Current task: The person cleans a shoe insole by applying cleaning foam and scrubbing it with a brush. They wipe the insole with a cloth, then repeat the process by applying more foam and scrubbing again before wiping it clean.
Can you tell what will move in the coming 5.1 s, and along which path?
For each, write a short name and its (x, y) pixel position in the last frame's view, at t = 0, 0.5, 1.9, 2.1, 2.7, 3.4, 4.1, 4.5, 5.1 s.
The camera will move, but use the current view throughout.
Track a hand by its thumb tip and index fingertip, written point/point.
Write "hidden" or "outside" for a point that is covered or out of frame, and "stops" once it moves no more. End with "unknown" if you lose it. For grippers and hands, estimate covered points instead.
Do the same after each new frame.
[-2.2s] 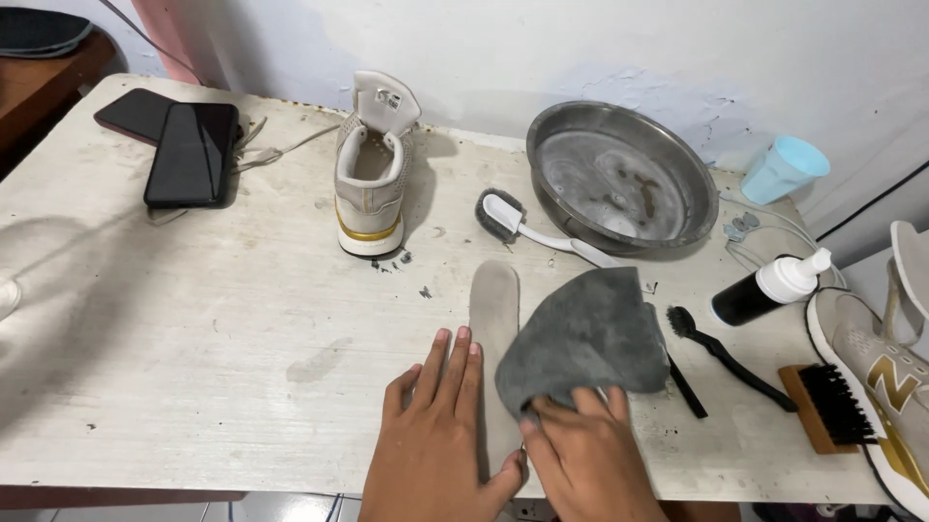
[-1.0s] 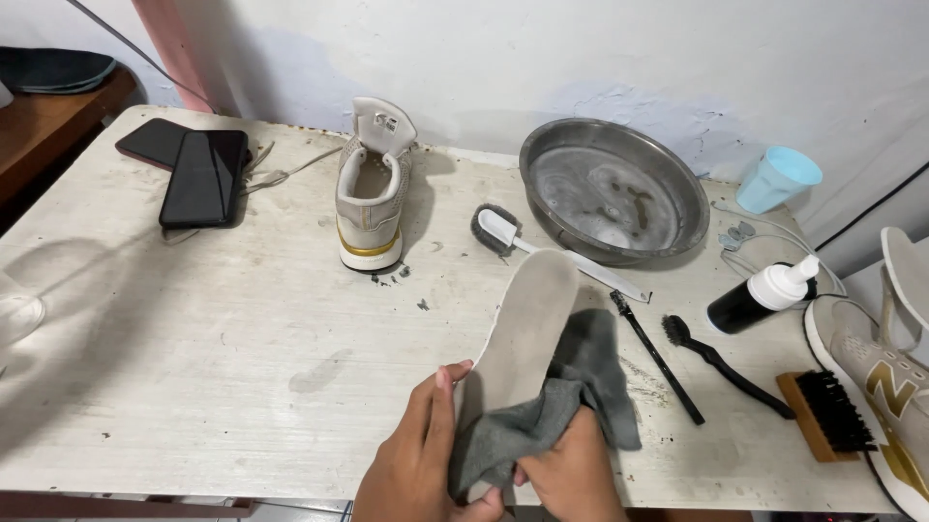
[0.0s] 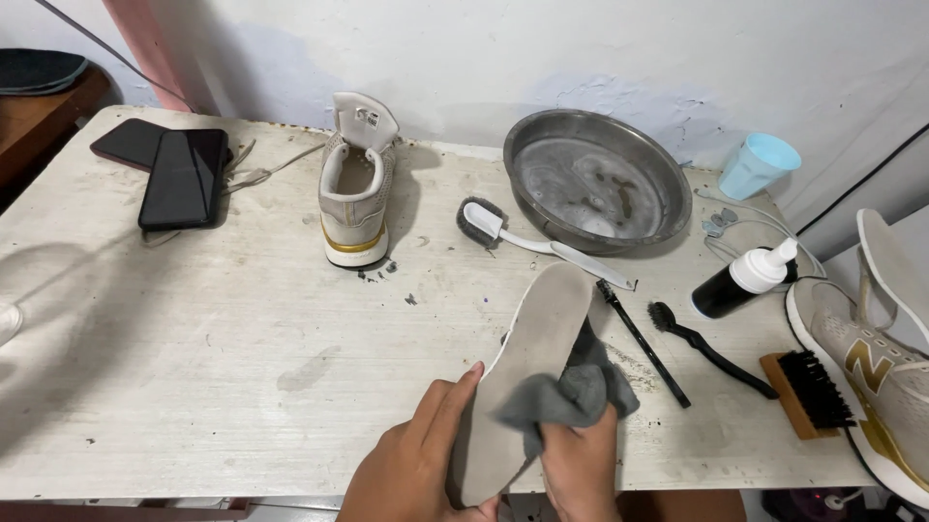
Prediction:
beige shoe insole: (525, 377) (494, 348) (489, 361) (460, 330) (414, 315) (343, 303) (387, 336) (157, 393) (221, 375)
dark gray cloth: (573, 389) (577, 391) (575, 374) (559, 362) (556, 355) (551, 349) (553, 359) (668, 453) (391, 388)
left hand: (514, 497)/(480, 368) (499, 469)/(449, 343) (483, 481)/(450, 350) (475, 443)/(418, 327) (452, 421)/(370, 324) (387, 440)/(319, 323) (403, 475)/(331, 352) outside/(83, 441) (174, 496)/(170, 436)
right hand: (526, 397)/(523, 387) (519, 402)/(512, 397) (669, 377)/(604, 337) (574, 379)/(566, 352) (555, 384)/(555, 350) (558, 378)/(596, 432) (565, 385)/(551, 383) (633, 498)/(592, 473) (320, 479)/(314, 430)

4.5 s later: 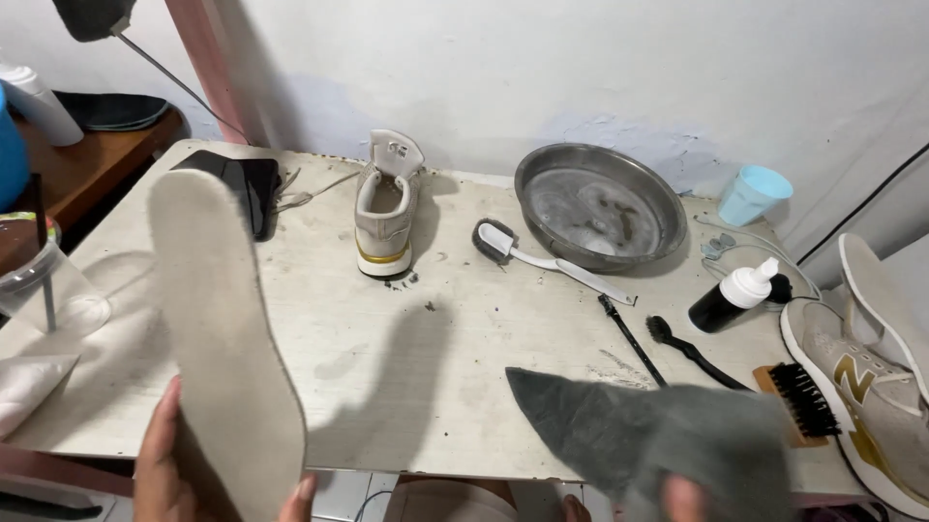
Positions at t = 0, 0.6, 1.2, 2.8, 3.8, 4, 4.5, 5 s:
beige shoe insole: (229, 355) (270, 353) (189, 343) (483, 379) (496, 366) (508, 365) (511, 346) (508, 349)
dark gray cloth: (660, 442) (408, 384) (353, 406) (269, 349) stops
black foam bottle with white pump: (733, 297) (733, 297) (733, 297) (733, 297) (733, 297) (733, 297) (734, 279) (648, 349)
left hand: (259, 461)/(178, 385) (233, 446)/(229, 400) (170, 483)/(167, 426) (482, 489)/(467, 482) (482, 399)/(481, 338) (506, 406)/(517, 343) (512, 382)/(527, 322) (512, 381)/(524, 323)
right hand: (608, 444)/(581, 435) (351, 440)/(347, 400) (304, 403)/(280, 382) (641, 390)/(624, 428) (632, 379)/(626, 378) (635, 359)/(644, 338) (713, 288)/(782, 267) (629, 352)/(653, 292)

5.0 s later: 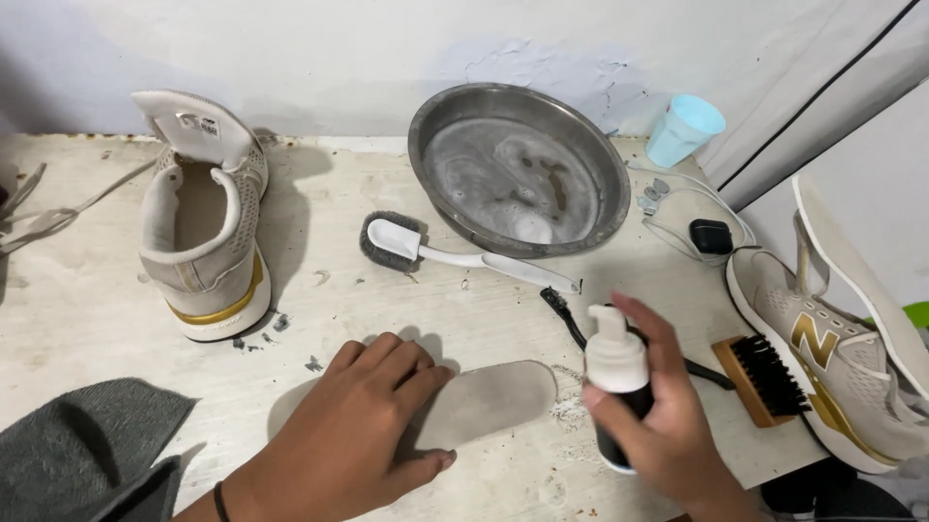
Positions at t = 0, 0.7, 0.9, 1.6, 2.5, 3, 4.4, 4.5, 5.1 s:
black foam bottle with white pump: (618, 384) (530, 428) (545, 427) (520, 445) (712, 295) (621, 277) stops
thin black detailing brush: (566, 319) (566, 319) (566, 319) (566, 319) (566, 319) (566, 319) (579, 183) (577, 182) (672, 62)
left hand: (451, 464)/(454, 375) (457, 468)/(451, 377) (456, 469)/(448, 377) (458, 469)/(448, 379) (457, 467)/(453, 360) (457, 466)/(453, 355) (453, 498)/(443, 352) (453, 498)/(442, 352) (455, 494)/(438, 359)
right hand: (594, 390)/(613, 304) (506, 453)/(487, 392) (523, 449)/(509, 392) (502, 462)/(484, 395) (710, 274)/(775, 210) (641, 280)/(732, 201) (638, 195)/(612, 206) (639, 194)/(615, 203) (676, 105)/(656, 110)

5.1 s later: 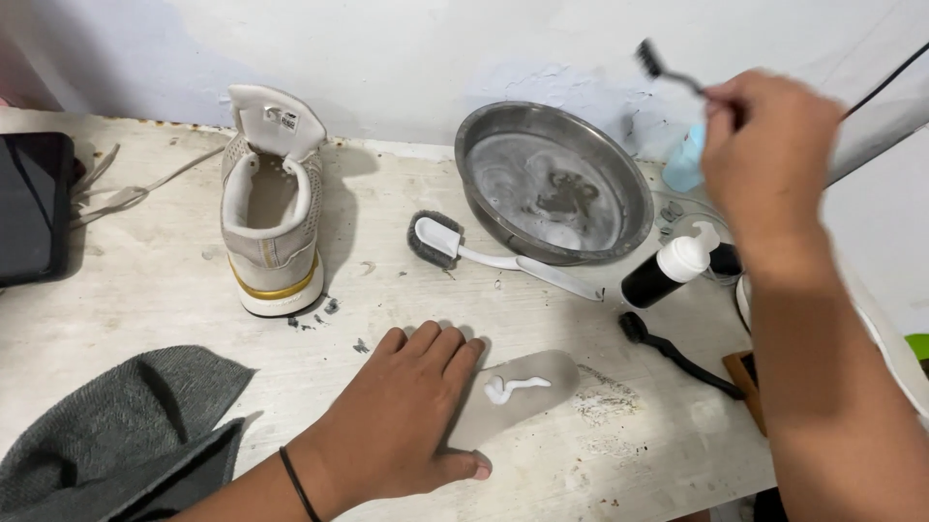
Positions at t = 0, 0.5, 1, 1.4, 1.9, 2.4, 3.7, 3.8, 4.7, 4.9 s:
beige shoe insole: (472, 406) (470, 408) (472, 417) (449, 389) (448, 385) (445, 379) stops
thin black detailing brush: (703, 91) (670, 149) (794, 96) (644, 198) (767, 131) (566, 298) (559, 334) (552, 338) (595, 367) (570, 372)
left hand: (490, 474)/(479, 347) (479, 480)/(470, 370) (464, 491)/(475, 372) (433, 446)/(465, 354) (432, 438)/(472, 353) (431, 434)/(463, 342) (427, 429)/(463, 332) stops
right hand: (705, 129)/(686, 133) (697, 158)/(674, 158) (776, 132)/(758, 131) (686, 200)/(654, 208) (734, 157)/(729, 152) (586, 294)/(573, 294) (575, 329)/(563, 339) (574, 331)/(561, 340) (612, 380)/(605, 366) (588, 381)/(586, 378)

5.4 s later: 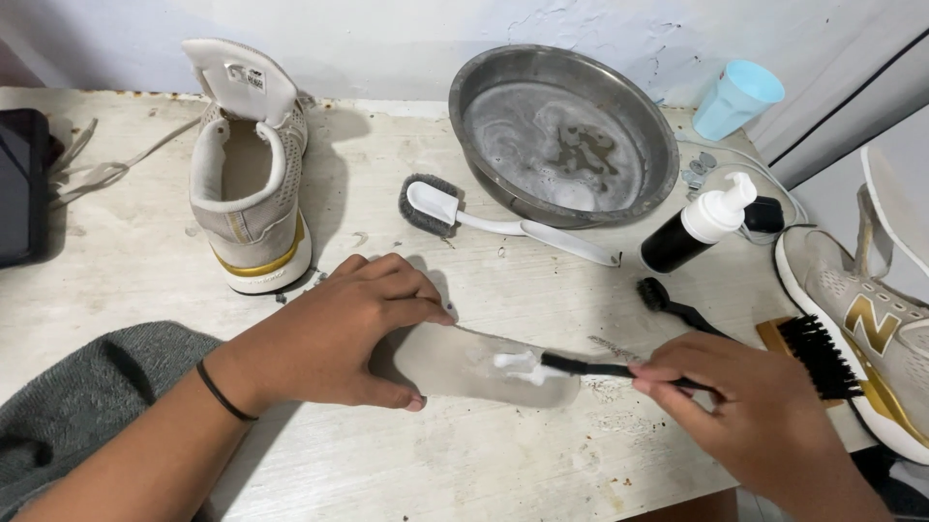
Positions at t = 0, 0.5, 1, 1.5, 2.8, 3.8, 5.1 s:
beige shoe insole: (438, 358) (438, 361) (437, 363) (420, 343) (452, 357) stops
thin black detailing brush: (621, 371) (623, 376) (587, 384) (532, 296) (512, 330) (493, 365) (502, 322)
left hand: (421, 412)/(455, 328) (421, 413)/(454, 329) (416, 417)/(440, 333) (399, 395)/(416, 310) (434, 411)/(463, 341) (434, 416)/(460, 342) (426, 410)/(457, 339)
right hand: (641, 383)/(637, 380) (653, 384)/(648, 381) (629, 389)/(618, 387) (553, 309)/(548, 306) (508, 346)/(530, 324) (497, 355)/(519, 337) (493, 338)/(523, 330)

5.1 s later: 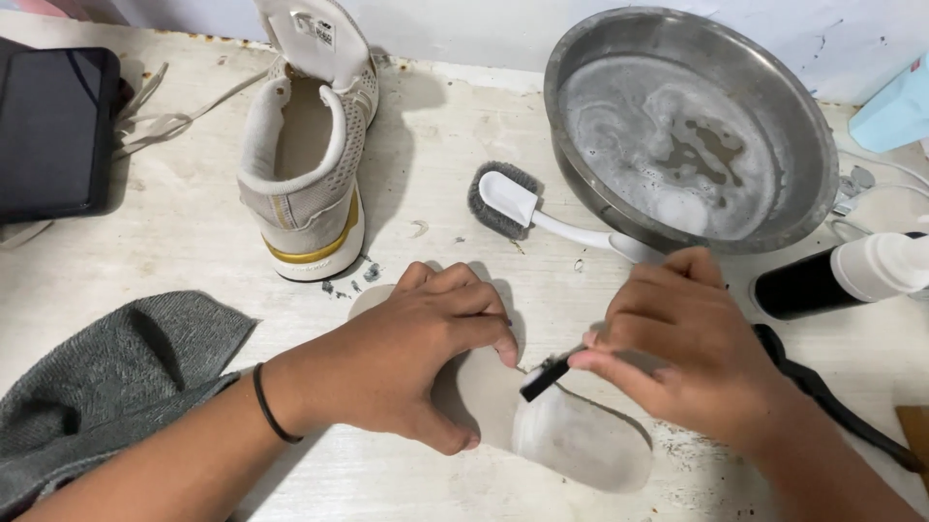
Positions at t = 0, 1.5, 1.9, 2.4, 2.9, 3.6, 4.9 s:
thin black detailing brush: (569, 361) (536, 417) (534, 409) (532, 422) (545, 410) (577, 391) (577, 430)
right hand: (556, 377)/(594, 376) (541, 400)/(582, 387) (547, 396)/(569, 380) (542, 409)/(572, 395) (542, 403)/(582, 394) (567, 406)/(602, 391) (576, 414)/(609, 398)

